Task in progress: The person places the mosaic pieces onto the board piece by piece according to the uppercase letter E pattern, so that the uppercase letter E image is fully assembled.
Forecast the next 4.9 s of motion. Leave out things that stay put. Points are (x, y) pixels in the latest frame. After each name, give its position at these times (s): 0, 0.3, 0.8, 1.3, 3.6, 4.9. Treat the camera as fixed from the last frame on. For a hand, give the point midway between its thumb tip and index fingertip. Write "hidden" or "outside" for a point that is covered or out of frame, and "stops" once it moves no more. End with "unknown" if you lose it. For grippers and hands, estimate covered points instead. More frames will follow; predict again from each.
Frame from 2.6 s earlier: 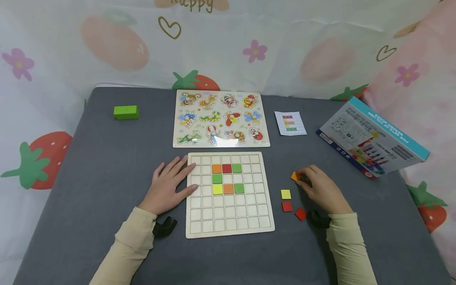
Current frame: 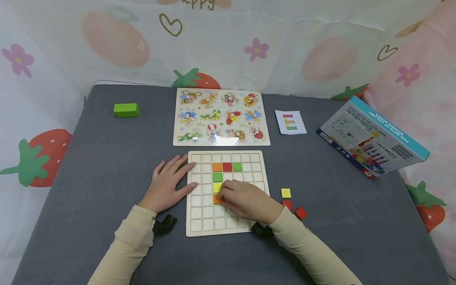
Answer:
red square tile: (301, 213) (301, 213) hidden hidden (269, 187) (220, 211)
right hand: (219, 198) (219, 198) (247, 190) (285, 198) (265, 187) (219, 209)

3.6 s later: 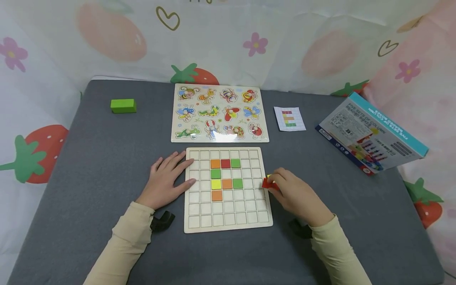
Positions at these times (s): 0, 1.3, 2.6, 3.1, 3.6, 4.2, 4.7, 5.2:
red square tile: (268, 184) (218, 208) stops
right hand: (263, 184) (218, 206) (224, 198) (264, 177) (267, 175) stops

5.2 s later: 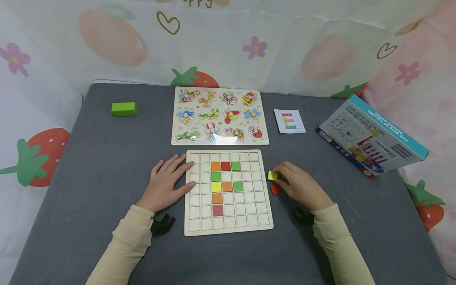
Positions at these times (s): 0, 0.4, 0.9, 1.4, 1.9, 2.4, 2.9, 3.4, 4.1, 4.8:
yellow square tile: (272, 176) (259, 183) (237, 201) (229, 208) stops
right hand: (267, 176) (256, 183) (236, 199) (229, 205) (228, 206) (228, 206) (229, 206) (263, 186) (271, 184) (264, 189)

